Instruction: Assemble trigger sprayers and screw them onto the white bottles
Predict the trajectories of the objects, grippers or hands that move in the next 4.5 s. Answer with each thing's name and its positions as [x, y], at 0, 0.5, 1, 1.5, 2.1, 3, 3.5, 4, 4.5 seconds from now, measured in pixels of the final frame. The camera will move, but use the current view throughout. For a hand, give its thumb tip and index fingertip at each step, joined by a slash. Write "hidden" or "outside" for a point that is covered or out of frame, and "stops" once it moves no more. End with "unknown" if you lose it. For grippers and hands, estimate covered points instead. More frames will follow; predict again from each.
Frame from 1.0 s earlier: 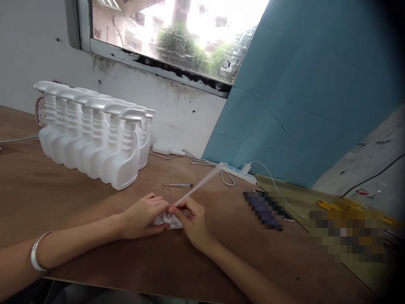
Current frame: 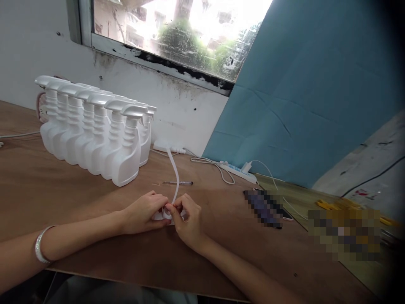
white trigger sprayer head: [164, 215] [163, 214] [164, 214] [166, 214] [169, 215] [171, 212] stops
translucent dip tube: [177, 178] [178, 178] [187, 178] [181, 166] [183, 164] [198, 164] [205, 169] [211, 173] [205, 167]
left hand: [169, 219]/[164, 216] [169, 219]/[164, 216] [168, 220]/[166, 215] [170, 217]/[169, 211] [171, 220]/[168, 213] [172, 206]/[169, 204] stops
right hand: [171, 204]/[174, 214] [172, 205]/[177, 216] [171, 205]/[176, 214] [171, 205]/[172, 206] [174, 201]/[175, 207] [185, 161]/[188, 158] [180, 155]/[185, 148] [177, 152]/[181, 149] [183, 158]/[187, 160]

